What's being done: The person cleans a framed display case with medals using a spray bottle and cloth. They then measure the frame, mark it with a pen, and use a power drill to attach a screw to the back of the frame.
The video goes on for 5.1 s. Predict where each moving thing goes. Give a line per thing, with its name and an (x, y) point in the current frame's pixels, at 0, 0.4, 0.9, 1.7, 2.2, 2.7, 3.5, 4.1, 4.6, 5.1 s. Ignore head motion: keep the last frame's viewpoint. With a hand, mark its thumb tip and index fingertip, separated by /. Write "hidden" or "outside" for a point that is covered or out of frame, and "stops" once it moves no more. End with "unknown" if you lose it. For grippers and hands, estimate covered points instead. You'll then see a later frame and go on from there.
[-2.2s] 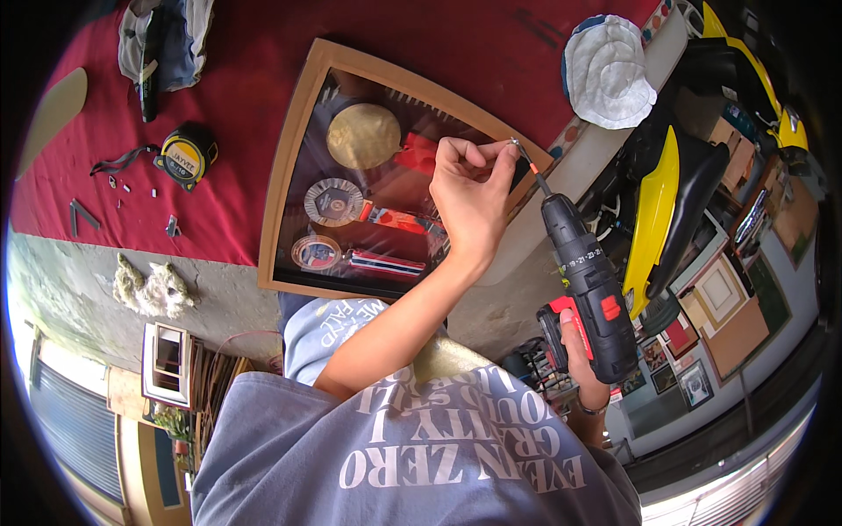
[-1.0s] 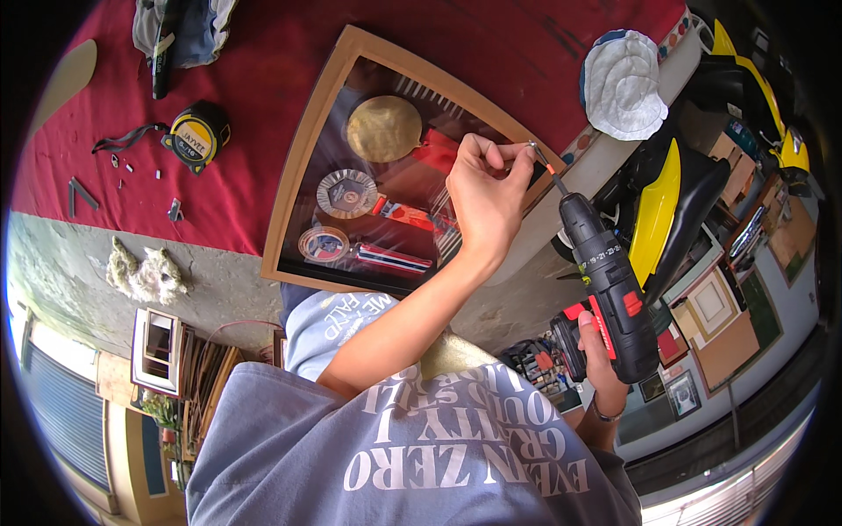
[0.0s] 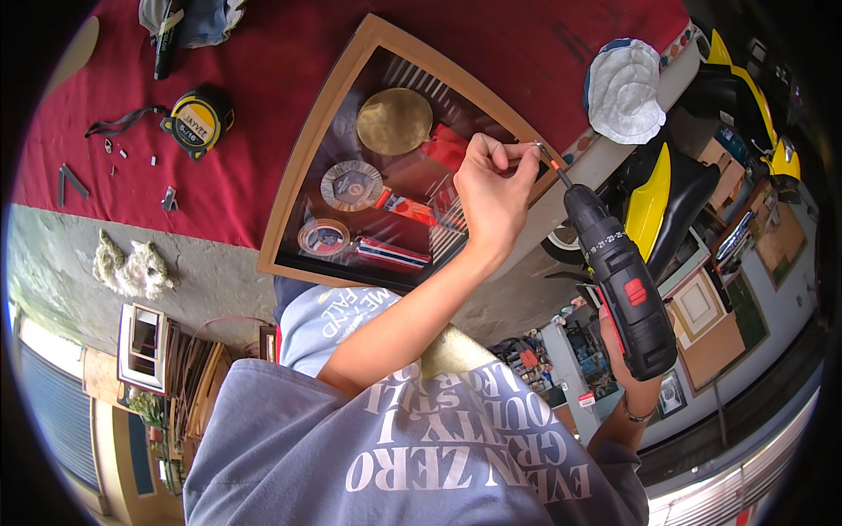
left hand: (531, 148)/(501, 165) (530, 148)/(500, 166) (530, 149)/(502, 165) (525, 148)/(500, 163) (542, 128)/(546, 120) (524, 140)/(536, 131) stops
right hand: (603, 313)/(613, 291) (603, 312)/(614, 290) (598, 326)/(616, 295) (604, 322)/(628, 290) (601, 322)/(636, 281) (607, 322)/(641, 267) (609, 321)/(646, 263) (607, 322)/(644, 263) (604, 323)/(642, 256) (608, 320)/(648, 261)

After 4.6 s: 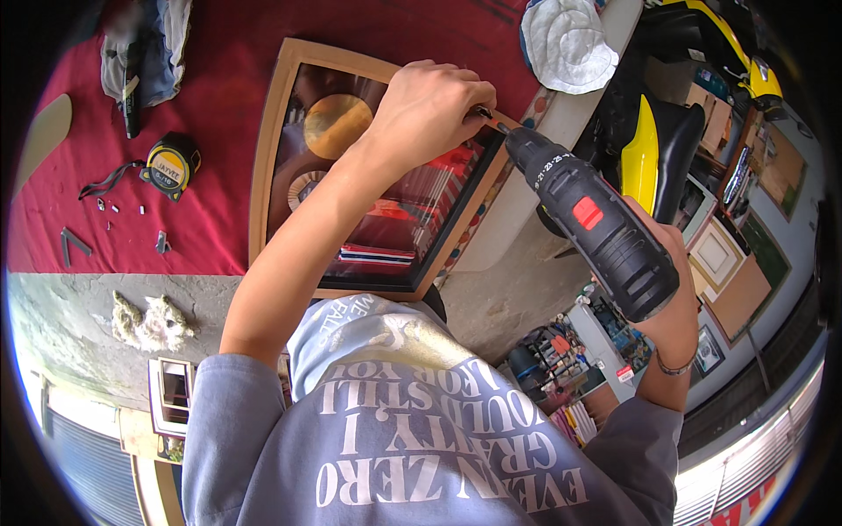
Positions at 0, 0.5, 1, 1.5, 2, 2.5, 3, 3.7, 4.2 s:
black and red cordless drill: (593, 221) (596, 218) (594, 216) (590, 220) (588, 222) (588, 218) (595, 212) (676, 245) (530, 3)
left hand: (476, 116)/(483, 103) (478, 116)/(482, 106) (479, 118)/(483, 107) (480, 119)/(484, 107) (478, 119)/(472, 93) (492, 115)/(459, 75) (492, 115)/(462, 85) (497, 126)/(460, 66) (471, 146)/(490, 102)
right hand: (598, 278)/(620, 196) (603, 275)/(628, 199) (607, 274)/(627, 196) (604, 275)/(625, 194) (598, 281)/(621, 199) (598, 284)/(613, 194) (596, 271)/(623, 209) (652, 262)/(674, 187) (539, 39)/outside

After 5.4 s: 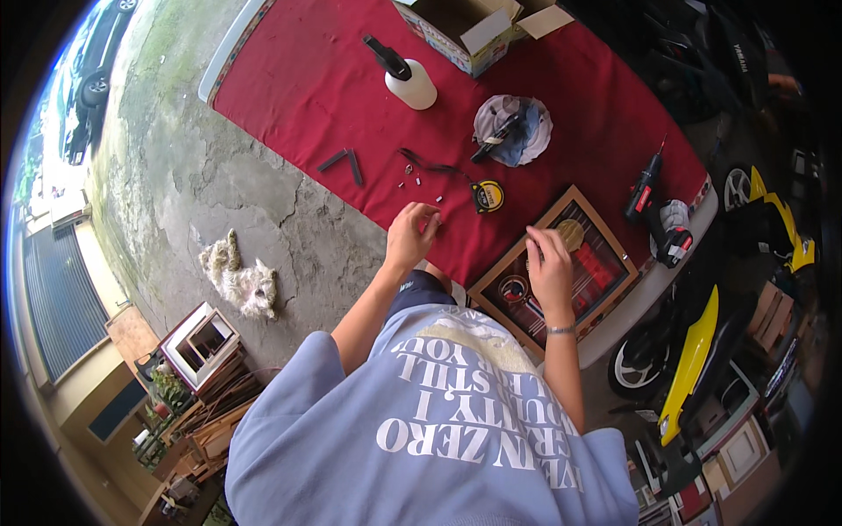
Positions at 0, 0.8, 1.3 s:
small metal screw: hidden (412, 197) (464, 202)
left hand: (436, 217)/(435, 211) (413, 198)/(416, 199) (412, 174)/(409, 166)
right hand: (531, 243)/(531, 230) (419, 204)/(416, 193) (465, 208)/(465, 203)

